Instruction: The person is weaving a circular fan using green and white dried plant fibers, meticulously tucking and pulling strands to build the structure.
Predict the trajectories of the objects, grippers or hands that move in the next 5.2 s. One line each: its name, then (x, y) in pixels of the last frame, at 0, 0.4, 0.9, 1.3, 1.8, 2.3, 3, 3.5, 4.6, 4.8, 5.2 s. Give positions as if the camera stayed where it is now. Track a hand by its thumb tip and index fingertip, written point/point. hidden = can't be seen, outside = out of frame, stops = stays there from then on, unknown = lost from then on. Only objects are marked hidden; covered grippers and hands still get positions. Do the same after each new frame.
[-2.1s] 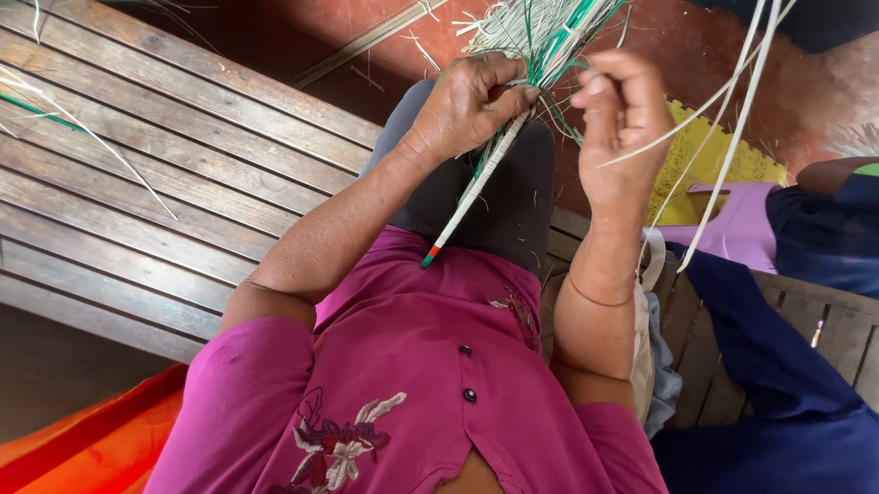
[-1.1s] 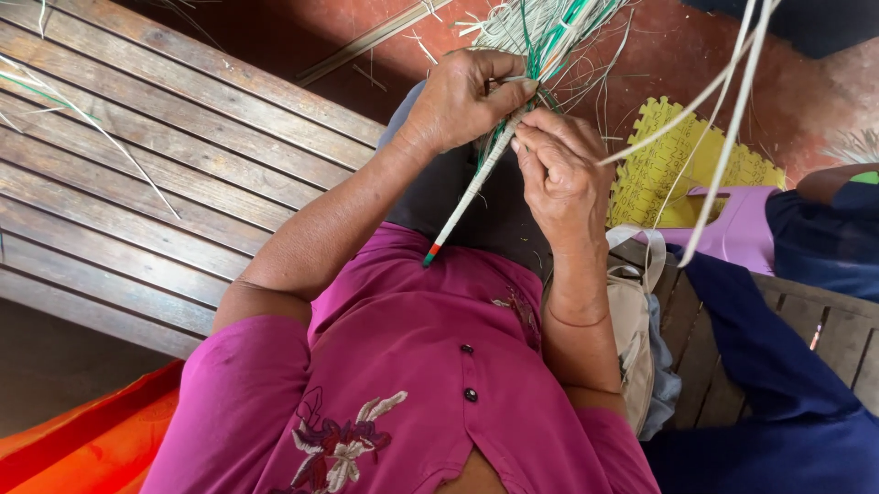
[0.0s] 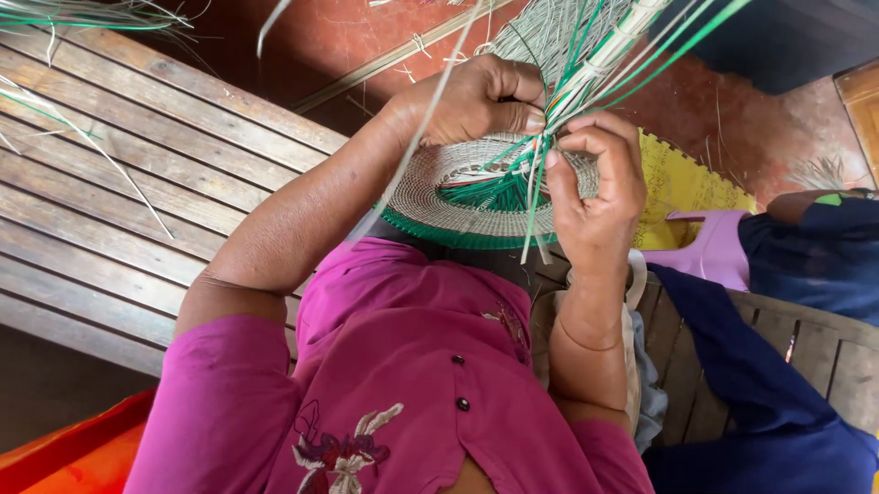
green and white woven fan with fiber bundle handle: (505, 181) (488, 178) (494, 184) (492, 181) (492, 181) (492, 180) (493, 180) (497, 181) (500, 182) (504, 181) (518, 173)
left hand: (545, 125)/(526, 131) (526, 119)/(529, 117) (536, 133)/(545, 126) (532, 128)/(519, 130) (532, 120)/(529, 123) (533, 118)/(533, 121) (535, 118)/(536, 121) (541, 123)/(551, 115) (538, 126)/(519, 132) (540, 128)/(521, 131) (553, 103)/(513, 114)
right hand: (560, 149)/(567, 146) (520, 141)/(537, 128) (542, 110)/(536, 113) (564, 115)/(562, 100) (566, 114)/(554, 105) (572, 117)/(567, 105) (577, 113)/(577, 111) (563, 101)/(561, 96) (534, 132)/(525, 138) (548, 107)/(542, 118) (642, 117)/(640, 104)

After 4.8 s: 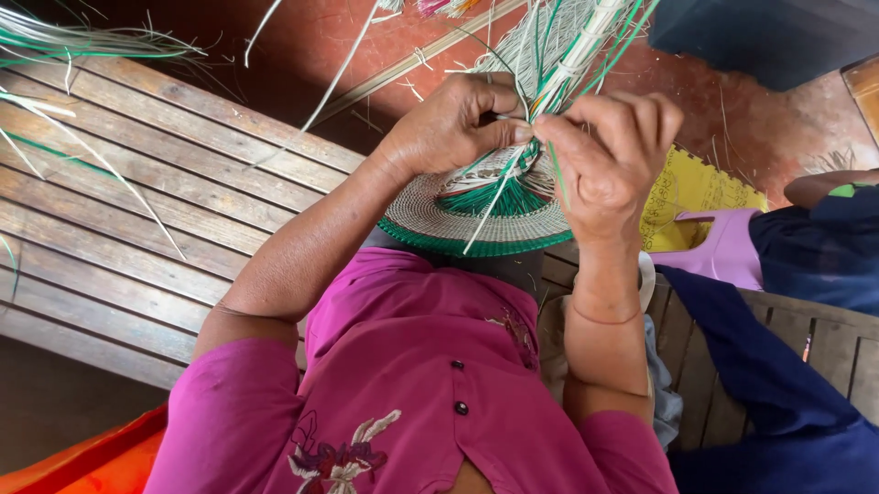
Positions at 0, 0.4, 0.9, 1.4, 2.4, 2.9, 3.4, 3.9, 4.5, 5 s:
green and white woven fan with fiber bundle handle: (500, 187) (513, 178) (508, 200) (510, 200) (508, 200) (494, 197) (497, 229) (502, 231) (507, 231) (511, 234)
left hand: (533, 134)/(515, 138) (545, 108)/(506, 121) (535, 135)/(508, 139) (540, 140)/(522, 139) (541, 129)/(519, 134) (505, 118)/(483, 122) (517, 156)/(478, 155) (525, 157)/(523, 154) (529, 155)/(498, 155) (524, 158)/(505, 159)
right hand: (538, 113)/(533, 123) (627, 119)/(626, 106) (585, 124)/(574, 98) (542, 126)/(537, 136) (550, 118)/(541, 132) (565, 214)/(544, 187) (549, 230)/(543, 195) (535, 138)/(548, 140) (537, 192)/(533, 195) (526, 174)/(533, 179)

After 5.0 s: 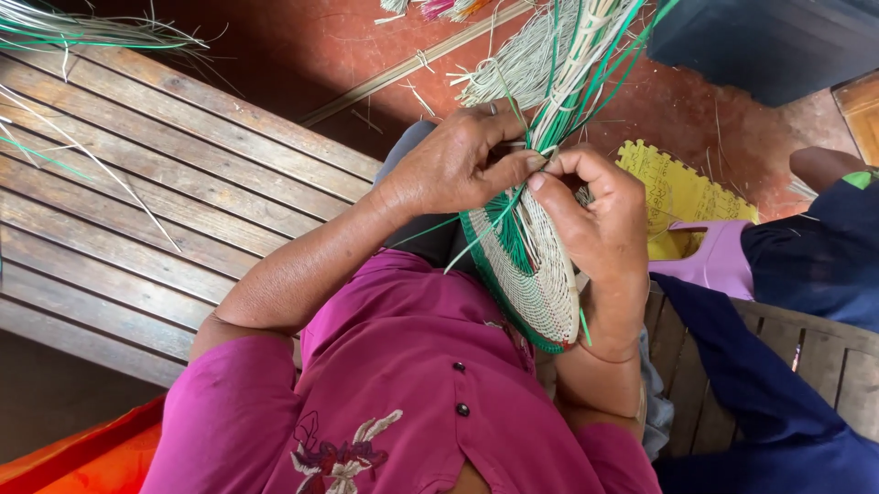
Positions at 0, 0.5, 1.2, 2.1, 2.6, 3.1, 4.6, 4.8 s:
green and white woven fan with fiber bundle handle: (519, 236) (520, 237) (493, 199) (481, 211) (482, 204) (495, 206) (499, 207) (502, 211)
left hand: (536, 161)/(516, 161) (550, 169)/(523, 155) (540, 147)/(543, 148) (547, 153)/(557, 166) (526, 155)/(519, 148) (538, 141)/(542, 142) (557, 146)/(586, 145) (562, 150)/(590, 153)
right hand: (536, 177)/(542, 183) (570, 172)/(563, 151) (436, 242)/(445, 196) (583, 186)/(585, 172) (554, 162)/(555, 165) (560, 153)/(559, 149) (575, 145)/(569, 148) (581, 127)/(568, 138)

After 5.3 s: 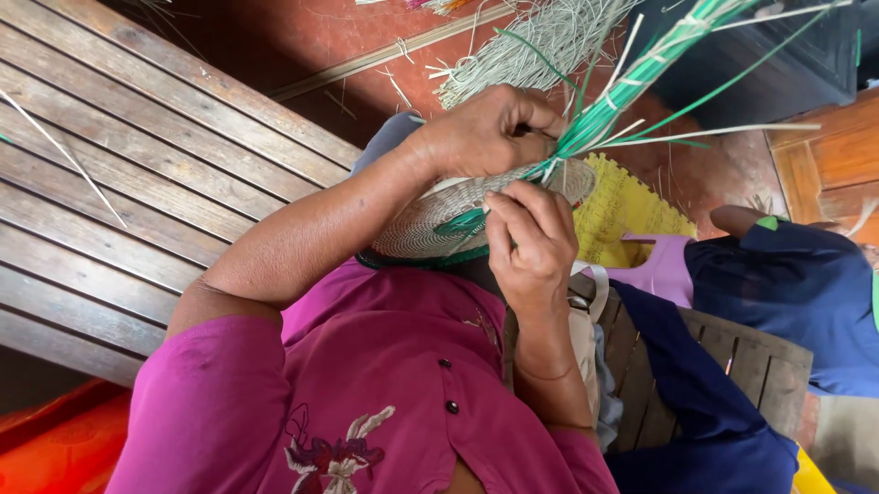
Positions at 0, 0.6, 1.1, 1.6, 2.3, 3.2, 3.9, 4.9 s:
green and white woven fan with fiber bundle handle: (483, 211) (489, 213) (496, 216) (499, 210) (494, 213) (497, 218) (502, 215) (500, 224)
left hand: (549, 146)/(559, 159) (552, 149)/(528, 153) (552, 160)/(545, 160) (552, 144)/(529, 146) (539, 154)/(541, 152) (554, 154)/(545, 154) (561, 162)/(527, 153) (557, 164)/(535, 168)
right hand: (500, 198)/(488, 196) (541, 177)/(541, 168) (575, 150)/(569, 148) (589, 178)/(593, 146) (543, 188)/(565, 161) (569, 173)/(611, 146) (516, 187)/(513, 184) (558, 183)/(565, 178)

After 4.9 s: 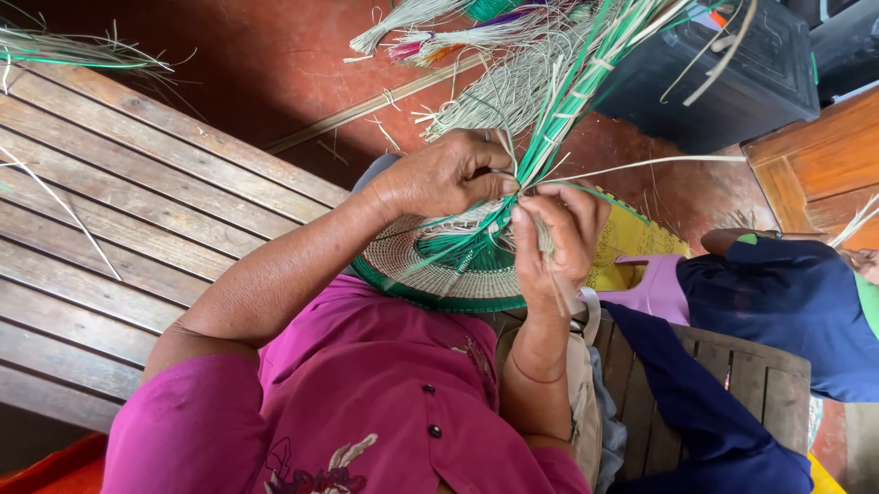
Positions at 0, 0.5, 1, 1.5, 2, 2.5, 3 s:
left hand: (516, 186)/(498, 191) (527, 176)/(494, 193) (523, 199)/(512, 190) (516, 186)/(503, 186) (513, 186)/(500, 185) (511, 184)/(489, 180) (510, 177)/(486, 174)
right hand: (517, 203)/(523, 198) (510, 200)/(513, 198) (539, 178)/(535, 176) (539, 196)/(543, 186) (518, 194)/(526, 193) (504, 199)/(523, 191) (511, 192)/(514, 186)

